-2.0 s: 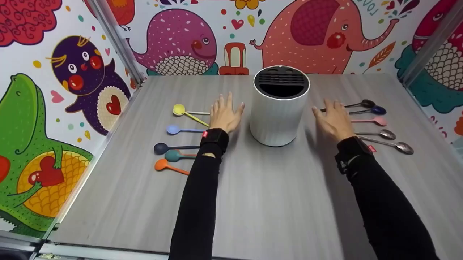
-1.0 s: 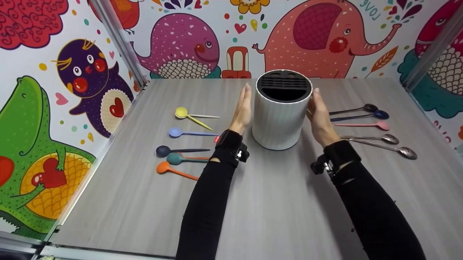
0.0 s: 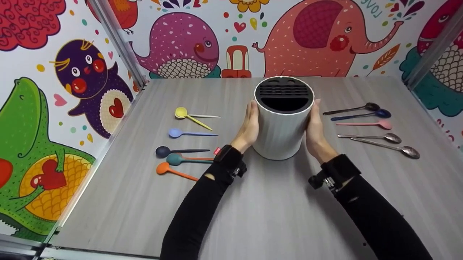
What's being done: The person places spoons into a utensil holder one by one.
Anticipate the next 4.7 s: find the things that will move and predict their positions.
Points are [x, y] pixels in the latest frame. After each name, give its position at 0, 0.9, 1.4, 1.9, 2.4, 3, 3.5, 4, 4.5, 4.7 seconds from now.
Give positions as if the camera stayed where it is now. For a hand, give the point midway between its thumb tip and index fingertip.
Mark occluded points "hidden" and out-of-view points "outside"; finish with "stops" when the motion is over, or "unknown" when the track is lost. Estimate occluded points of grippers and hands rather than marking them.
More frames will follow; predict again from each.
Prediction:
silver metal spoon: [388, 147] [388, 147] [388, 147] [388, 147] [388, 147] [388, 147] [392, 141] [397, 136] [402, 129] [397, 128]
left hand: [253, 104] [257, 107] [261, 92] [261, 97] stops
right hand: [311, 99] [313, 108] [313, 107] [312, 109] [324, 117] [398, 133] unknown

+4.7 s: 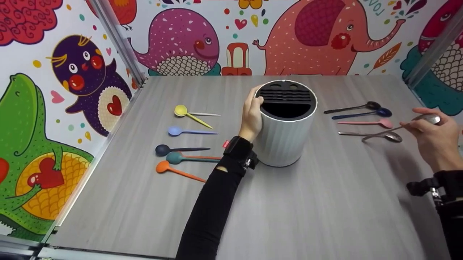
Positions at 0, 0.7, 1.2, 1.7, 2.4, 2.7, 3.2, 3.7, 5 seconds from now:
silver metal spoon: [401, 127] [371, 134] [363, 132] [358, 99] [317, 90] [309, 101] [316, 78] hidden [317, 101]
right hand: [411, 117] [387, 110] [372, 107] [379, 69] [333, 61] [316, 75] [298, 85] [299, 77] [336, 75]

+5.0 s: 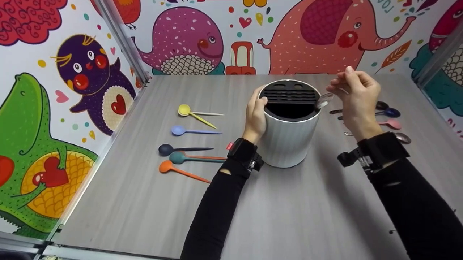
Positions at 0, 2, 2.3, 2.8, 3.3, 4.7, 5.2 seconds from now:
silver metal spoon: [399, 137] hidden [377, 136] [383, 124] [384, 128] [340, 117] [344, 99]

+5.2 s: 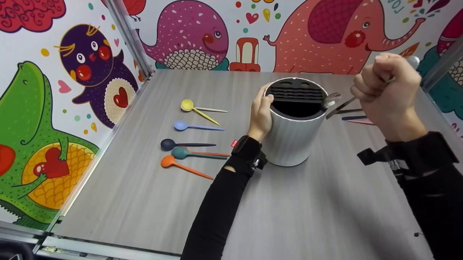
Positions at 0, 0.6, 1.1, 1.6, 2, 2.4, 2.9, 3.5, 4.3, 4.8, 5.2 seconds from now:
silver metal spoon: [354, 99] [355, 88] [339, 95] [346, 87] [330, 104] stops
pink spoon: [364, 122] [364, 122] [364, 122] [364, 122] [364, 122] [364, 122] [364, 122] [364, 122] [364, 122] [372, 122] [376, 125]
right hand: [384, 74] [392, 61] [369, 72] [340, 80] [333, 80] [339, 80] [359, 80] [378, 78] [402, 104] [391, 122] [391, 136]

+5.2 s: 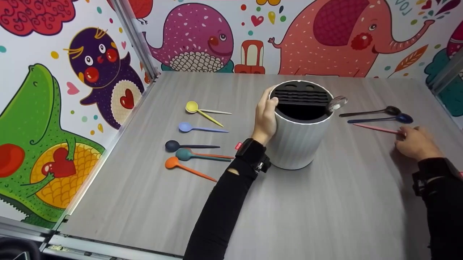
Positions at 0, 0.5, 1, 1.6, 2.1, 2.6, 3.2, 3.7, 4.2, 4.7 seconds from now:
pink spoon: [381, 129] [382, 132] [386, 122] [382, 123] [379, 125] [366, 126] [363, 110] [365, 95] [344, 102] [349, 99]
right hand: [399, 139] [402, 143] [394, 124] unknown

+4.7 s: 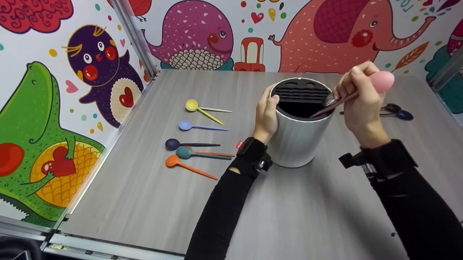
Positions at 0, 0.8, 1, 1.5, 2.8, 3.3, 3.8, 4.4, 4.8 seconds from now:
pink spoon: [351, 96] [336, 99] [325, 105] [314, 101] stops
metallic blue spoon: [389, 116] [389, 116] [389, 116] [389, 116] [389, 116] [389, 116] [369, 114] [374, 117] [370, 127]
right hand: [352, 80] [320, 89] [325, 85] [329, 85] [390, 94] [397, 103] [388, 112] [384, 121] [380, 129]

